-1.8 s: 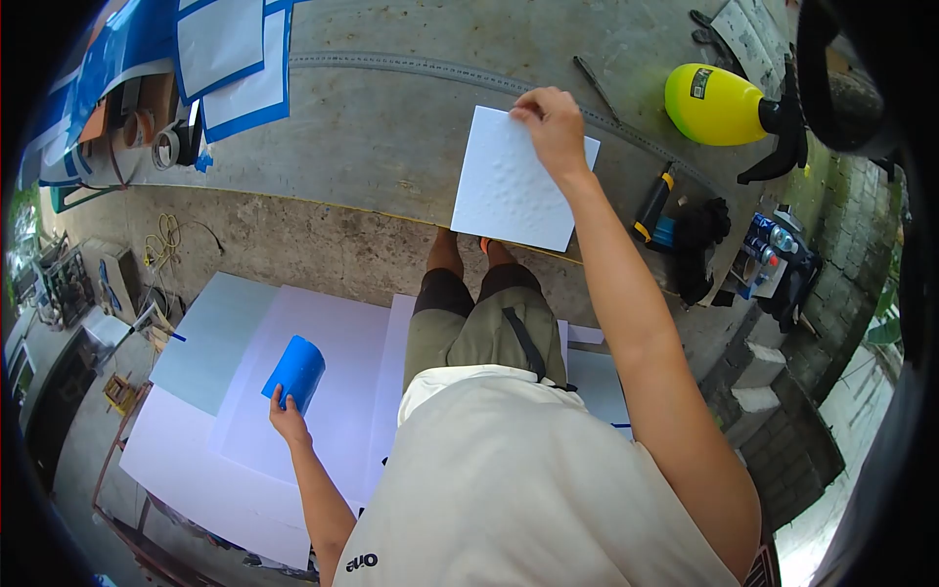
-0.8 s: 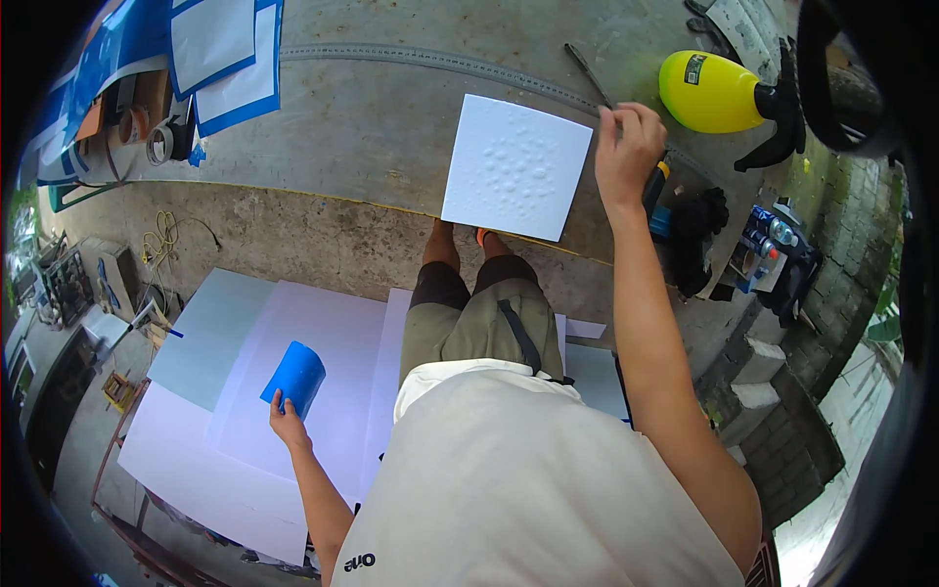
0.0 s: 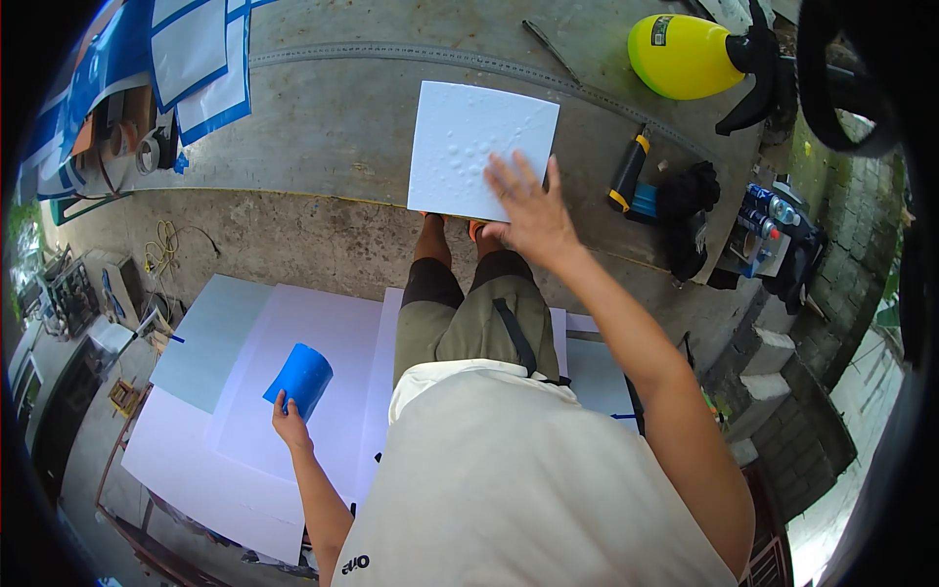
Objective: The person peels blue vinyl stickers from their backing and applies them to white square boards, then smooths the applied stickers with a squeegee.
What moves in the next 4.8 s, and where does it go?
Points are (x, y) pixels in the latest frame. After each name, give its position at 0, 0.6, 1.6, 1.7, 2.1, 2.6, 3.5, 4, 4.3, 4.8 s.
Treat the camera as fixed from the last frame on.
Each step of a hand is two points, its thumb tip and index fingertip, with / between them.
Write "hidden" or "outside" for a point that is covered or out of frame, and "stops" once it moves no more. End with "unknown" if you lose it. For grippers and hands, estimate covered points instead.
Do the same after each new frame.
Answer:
blue vinyl sticker with two tape strips: (299, 380) (305, 387) (324, 396) (325, 398) (305, 391) (286, 371) (351, 253) (521, 168) (511, 187) (482, 156)
left hand: (290, 401)/(283, 390) (296, 409)/(289, 398) (317, 418)/(309, 409) (316, 418)/(308, 409) (301, 411)/(288, 401) (281, 392)/(265, 379) (368, 294)/(349, 243) (532, 229)/(527, 134) (431, 190)/(378, 139) (435, 164)/(421, 138)
right hand: (487, 230)/(492, 169) (551, 147)/(587, 104) (459, 165)/(465, 102) (440, 171)/(440, 109) (432, 251)/(410, 195) (487, 249)/(489, 189) (418, 337)/(419, 239) (540, 214)/(546, 175) (549, 197)/(533, 183) (523, 178)/(524, 178)

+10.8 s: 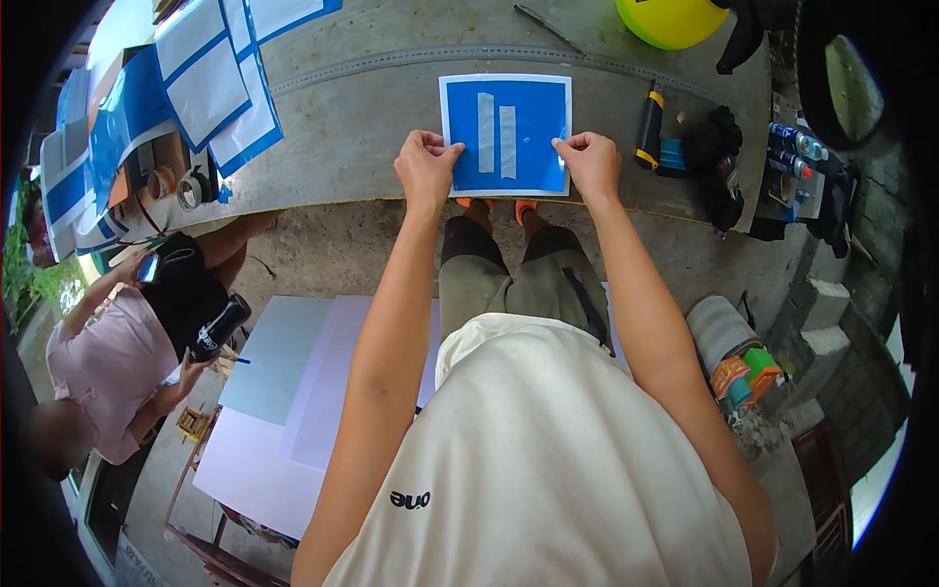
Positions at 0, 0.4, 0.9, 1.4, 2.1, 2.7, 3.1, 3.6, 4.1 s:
metal scraper squeegee with black handle: (728, 172) (728, 172) (728, 172) (728, 172) (728, 172) (741, 183) (753, 207) (511, 147) (506, 197)
left hand: (460, 148)/(439, 146) (444, 168)/(422, 151) (466, 180)/(452, 151) (583, 219)/(582, 167) (457, 224)/(454, 204) (448, 205)/(442, 180) (456, 207)/(472, 172) (441, 123)/(469, 98) (444, 126)/(476, 108)
right hand: (554, 143)/(566, 150) (564, 161)/(577, 154) (613, 162)/(618, 160) (697, 175)/(700, 174) (749, 198)/(755, 193) (734, 207)/(746, 198) (738, 228)/(754, 224) (518, 185)/(535, 152) (509, 235)/(520, 208)

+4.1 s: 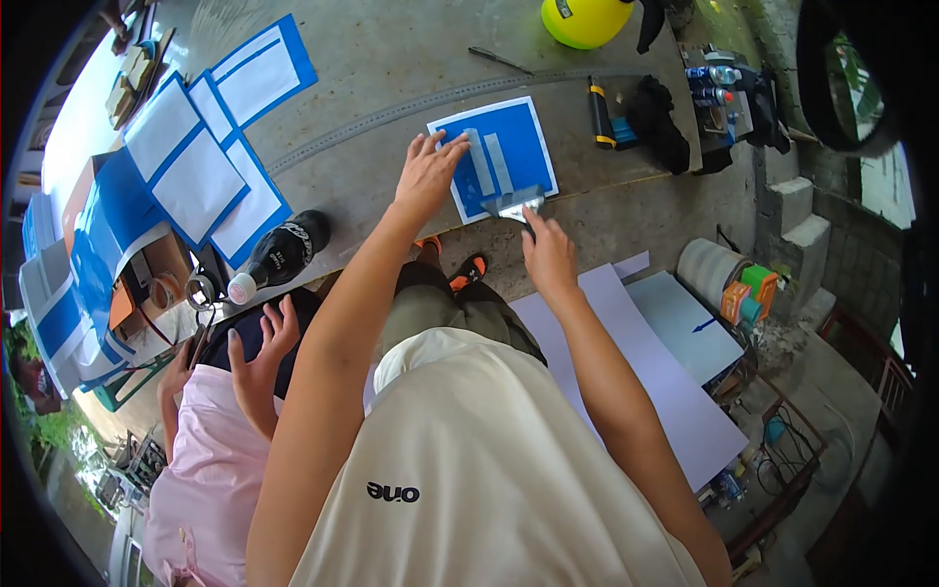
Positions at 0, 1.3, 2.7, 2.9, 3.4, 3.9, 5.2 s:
metal scraper squeegee with black handle: (516, 207) (525, 184) (595, 156) (583, 126) stops
left hand: (443, 165)/(466, 142) (444, 175)/(468, 151) (457, 156)/(447, 122) (453, 162)/(435, 126) stops
right hand: (528, 237)/(529, 212) (535, 208)/(535, 186) (598, 183)/(611, 158) (588, 155)/(600, 132) (531, 147)/(543, 133) (524, 148)/(538, 136) (532, 150)/(539, 142)

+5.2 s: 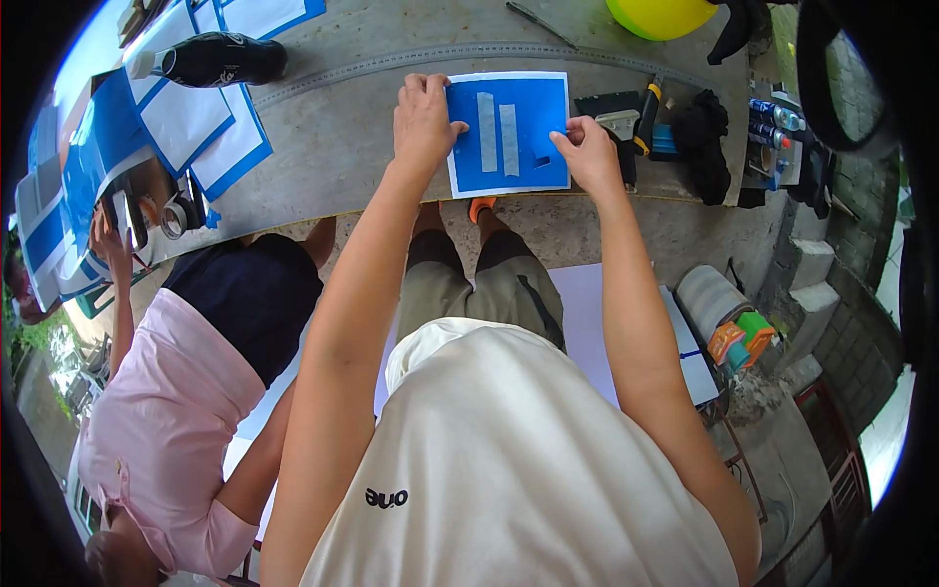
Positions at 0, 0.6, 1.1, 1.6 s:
left hand: (461, 125)/(444, 83) (465, 117)/(448, 80) (473, 120)/(456, 100) (473, 122)/(455, 99)

